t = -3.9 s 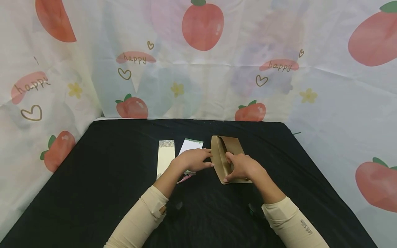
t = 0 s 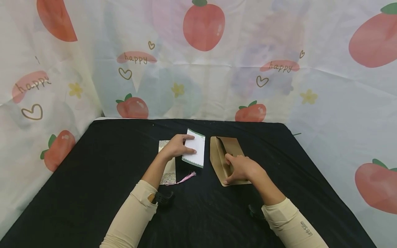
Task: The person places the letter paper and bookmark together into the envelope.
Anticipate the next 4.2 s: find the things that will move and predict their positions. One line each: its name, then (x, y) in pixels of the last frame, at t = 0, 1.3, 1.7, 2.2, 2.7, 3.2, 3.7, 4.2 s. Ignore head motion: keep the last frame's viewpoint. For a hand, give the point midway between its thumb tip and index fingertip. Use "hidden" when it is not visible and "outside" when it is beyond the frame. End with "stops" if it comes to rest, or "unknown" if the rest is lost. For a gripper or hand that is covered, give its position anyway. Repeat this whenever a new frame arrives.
white letter paper with green edges: (194, 148) (208, 151) (210, 153) (213, 155) (216, 155) (217, 156) stops
left hand: (203, 145) (213, 149) (215, 151) (217, 153) (219, 153) stops

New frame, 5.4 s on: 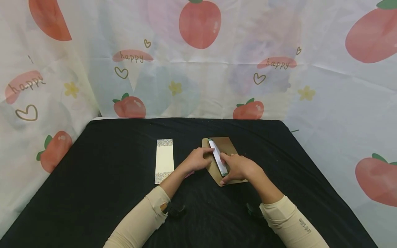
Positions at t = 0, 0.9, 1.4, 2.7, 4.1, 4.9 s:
left hand: (219, 154) (220, 154) (214, 150) (192, 151) (174, 153) (177, 152)

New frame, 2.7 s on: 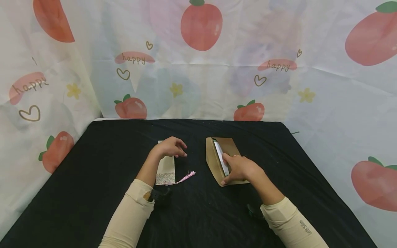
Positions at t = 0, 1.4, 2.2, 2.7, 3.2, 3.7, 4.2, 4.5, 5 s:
cream bookmark with pink tassel: (166, 162) (166, 162) (167, 159) (168, 157) (171, 153) (173, 150) (178, 150) (182, 150) (189, 152)
left hand: (193, 152) (175, 154) (178, 153) (179, 153) (181, 149) (183, 146) (188, 145) (192, 145) (198, 147)

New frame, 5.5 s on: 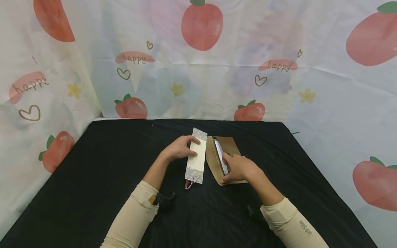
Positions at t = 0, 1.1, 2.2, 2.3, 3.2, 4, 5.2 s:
cream bookmark with pink tassel: (197, 156) (202, 159) (208, 161) (208, 161) (208, 163) (211, 161) (213, 161)
left hand: (205, 149) (210, 152) (213, 153) (213, 153) (212, 155) (214, 152) (217, 153)

